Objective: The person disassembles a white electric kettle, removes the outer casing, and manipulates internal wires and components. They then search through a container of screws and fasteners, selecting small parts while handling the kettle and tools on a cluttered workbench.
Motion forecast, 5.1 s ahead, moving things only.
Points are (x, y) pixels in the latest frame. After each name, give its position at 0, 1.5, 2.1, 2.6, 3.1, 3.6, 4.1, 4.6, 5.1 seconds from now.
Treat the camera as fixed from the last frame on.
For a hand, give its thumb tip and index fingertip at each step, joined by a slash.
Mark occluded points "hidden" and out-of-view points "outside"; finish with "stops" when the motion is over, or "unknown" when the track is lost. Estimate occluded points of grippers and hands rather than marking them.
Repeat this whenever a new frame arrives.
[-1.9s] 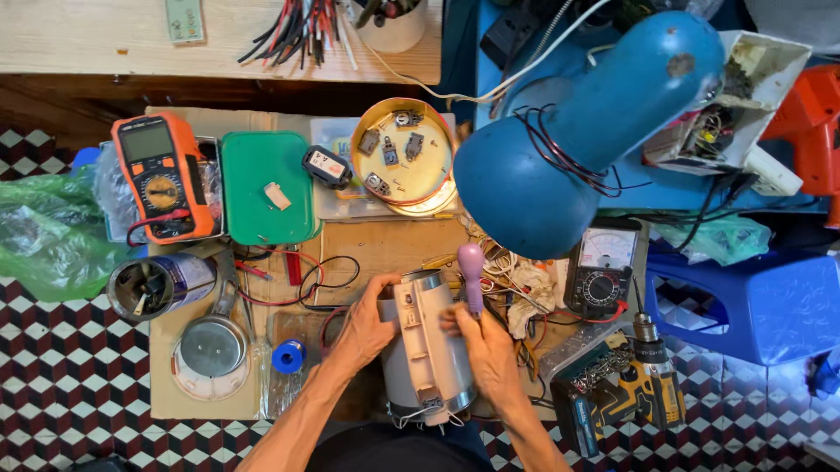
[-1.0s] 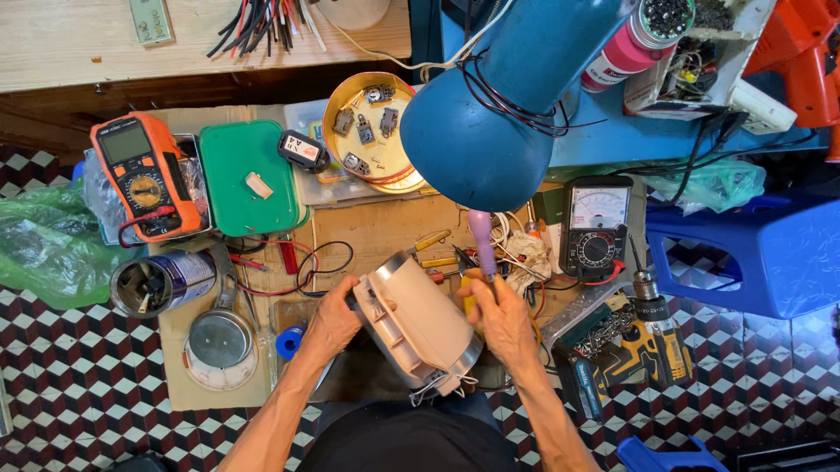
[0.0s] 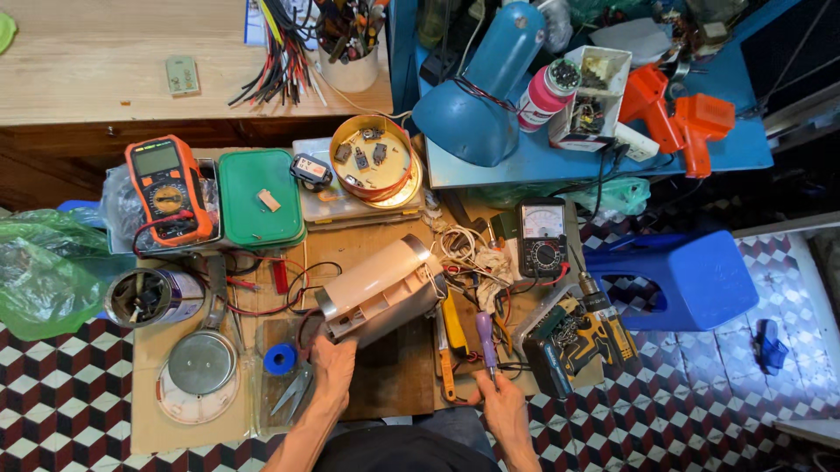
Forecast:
white electric kettle: (378, 294) outside (537, 228) (513, 241) (536, 216) (555, 90) outside outside hidden
purple-handled screwdriver: (487, 338) (654, 131) stops
left hand: (370, 303)/(359, 298) outside (567, 283)/(509, 203) (545, 218)/(485, 172) (538, 188)/(505, 167) (537, 126)/(511, 114) (688, 6)/outside outside unknown
right hand: (461, 340)/(456, 376) outside (606, 274)/(598, 219) (545, 307)/(543, 292) (549, 165)/(541, 176) (559, 131)/(562, 126) (814, 122)/(760, 19) outside unknown

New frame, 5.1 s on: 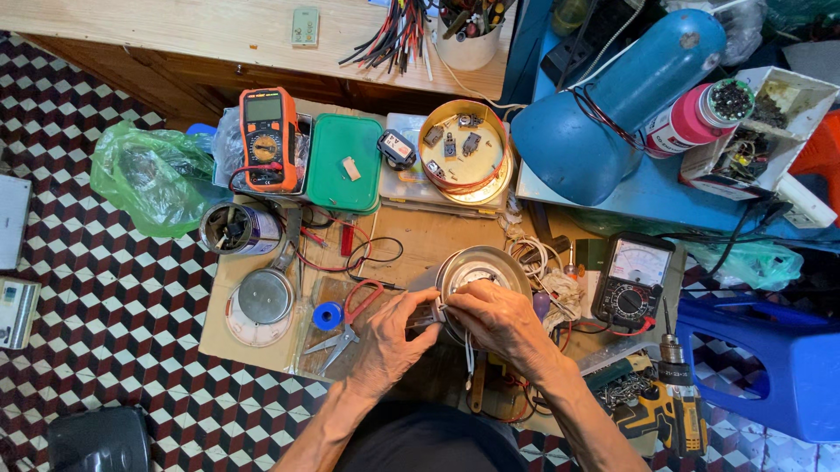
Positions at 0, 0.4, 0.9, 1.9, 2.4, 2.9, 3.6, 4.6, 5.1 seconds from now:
white electric kettle: (474, 291) (478, 289) (485, 299) (495, 309) (504, 317) (505, 319) (503, 320) (523, 342) (516, 340)
left hand: (436, 325)/(433, 292) (443, 324)/(439, 291) (446, 336)/(442, 300) (456, 342)/(452, 305) (464, 348)/(461, 313) (463, 351)/(459, 314) (462, 352)/(458, 318) (486, 373)/(475, 336) (484, 380)/(472, 343)
right hand: (452, 314)/(452, 301) (457, 310)/(454, 298) (459, 326)/(464, 310) (467, 316)/(466, 302) (478, 318)/(474, 309) (488, 337)/(484, 320) (481, 347)/(479, 333) (575, 423)/(573, 402) (511, 388)/(502, 358)

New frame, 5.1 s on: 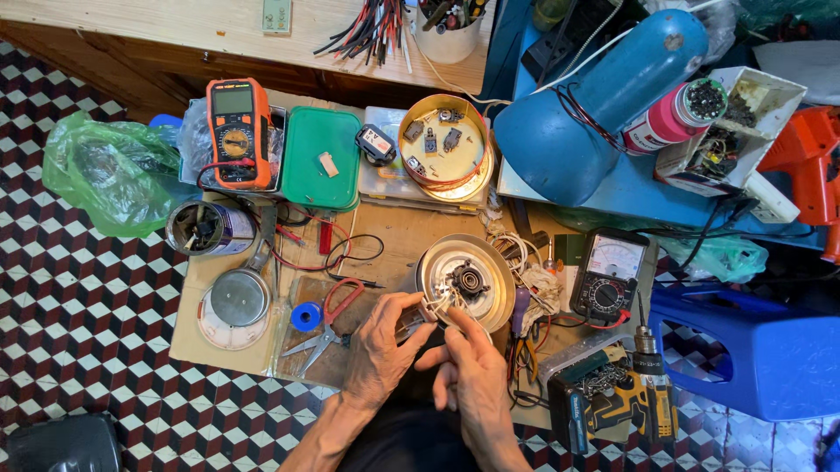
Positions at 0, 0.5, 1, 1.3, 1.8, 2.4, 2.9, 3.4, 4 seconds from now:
white electric kettle: (458, 291) (460, 290) (462, 292) (462, 291) (466, 280) (471, 277) (477, 278) (483, 290) (495, 297)
left hand: (430, 327)/(417, 295) (442, 332)/(423, 306) (446, 343)/(434, 321) (450, 343)/(434, 320) (455, 331)/(438, 309) (466, 327)/(447, 305) (472, 327)/(454, 306) (472, 344)/(457, 321) (483, 353)/(466, 328)
right hand: (454, 332)/(449, 312) (472, 346)/(485, 321) (463, 325)/(449, 327) (461, 320)/(449, 325) (477, 304)/(466, 306) (476, 300)/(475, 294) (485, 302)/(481, 298) (489, 327)/(479, 332) (498, 327)/(482, 336)

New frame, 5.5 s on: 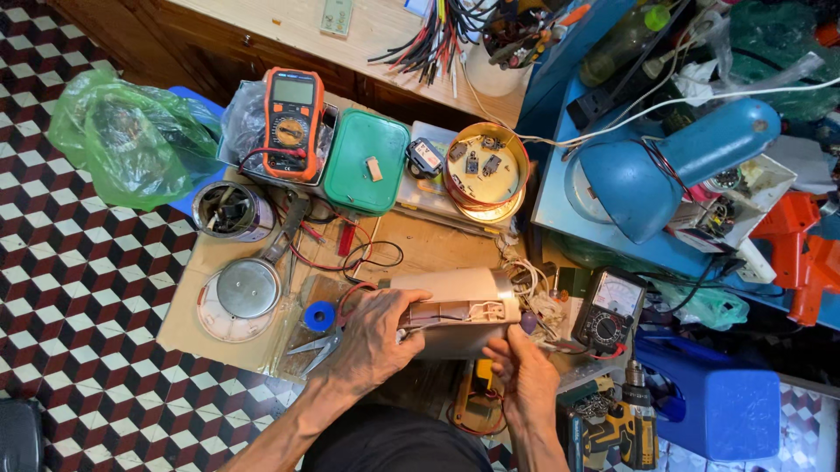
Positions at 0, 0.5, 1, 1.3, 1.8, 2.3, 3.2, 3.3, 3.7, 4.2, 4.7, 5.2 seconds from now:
white electric kettle: (444, 313) (424, 328) (530, 358) (558, 318) (522, 269) (529, 249) (533, 275) (528, 291) (525, 323) (527, 300) (514, 279) (530, 273)
left hand: (417, 334)/(424, 293) (400, 366)/(407, 324) (566, 391)/(580, 353) (590, 333)/(592, 303) (583, 291)/(575, 263) (579, 244)/(566, 212) (590, 188)/(559, 204) (593, 202)/(562, 218) (595, 241)/(560, 250) (579, 231)/(552, 244) (547, 203)/(534, 225) (568, 217)/(546, 228)
right hand: (518, 330)/(504, 331) (492, 336)/(473, 339) (590, 371)/(564, 378) (621, 315)/(592, 325) (584, 275)/(560, 295) (575, 240)/(576, 280) (551, 200)/(545, 228) (544, 216)/(540, 243) (539, 244)/(534, 258) (606, 263)/(594, 286) (549, 268)/(556, 270) (558, 259)/(566, 262)

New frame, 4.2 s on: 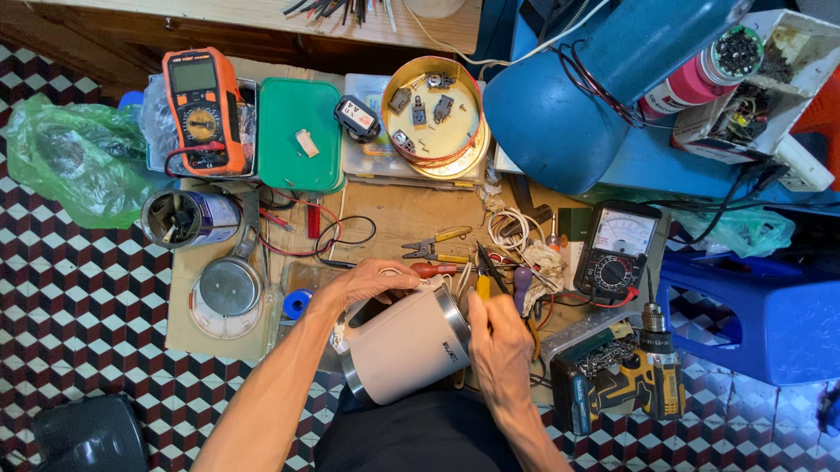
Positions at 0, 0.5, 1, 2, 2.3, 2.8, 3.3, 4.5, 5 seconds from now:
white electric kettle: (402, 342) (416, 308) (433, 298) (445, 281) (454, 289) (472, 294) (486, 280) (490, 270) (467, 286)
left hand: (438, 279)/(438, 277) (436, 236)/(441, 247) (460, 244)/(458, 244) (470, 238)/(470, 228) (456, 258)/(447, 236) (492, 253)/(491, 208) (508, 244)/(497, 231) (474, 299)/(476, 273) (434, 321)/(438, 298)
right hand: (472, 298)/(475, 312) (455, 286)/(470, 282) (464, 277)/(484, 270) (503, 257)/(494, 255) (534, 227)/(501, 225) (555, 243)/(524, 243) (518, 268)/(523, 254) (513, 318)/(524, 282) (486, 333)/(503, 298)

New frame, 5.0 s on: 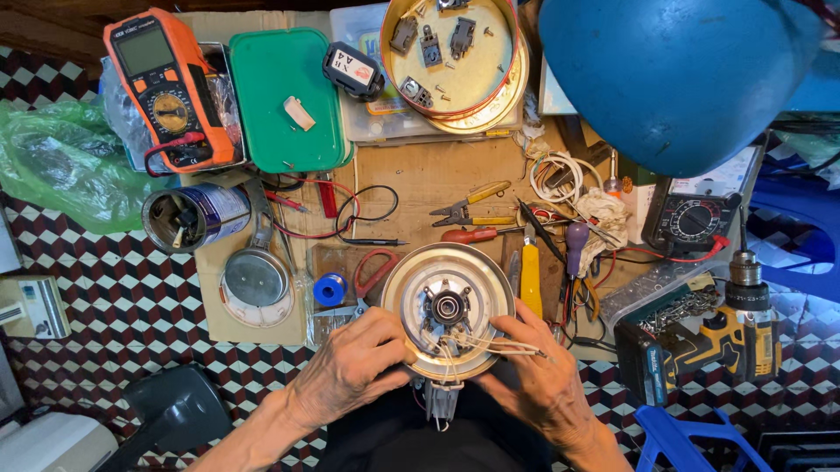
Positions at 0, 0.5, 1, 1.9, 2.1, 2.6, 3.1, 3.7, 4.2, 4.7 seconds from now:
white electric kettle: (446, 325) (449, 320) (481, 225) (488, 290) (486, 296) (484, 307) (487, 308) (490, 310) (496, 304) (498, 309)
left hand: (407, 379)/(406, 356) (410, 377)/(406, 355) (459, 220)/(450, 191) (500, 235)/(494, 220) (498, 228)/(498, 222) (511, 240)/(502, 233) (519, 243)/(502, 233) (525, 245)/(502, 238) stops
right hand: (477, 373)/(493, 336) (476, 371)/(490, 336) (507, 231)/(537, 208) (514, 254)/(535, 242) (515, 258)/(536, 240) (517, 265)/(535, 249) (522, 266)/(536, 251) (531, 267)/(535, 247) (531, 261)/(539, 241) (531, 266)/(540, 242)

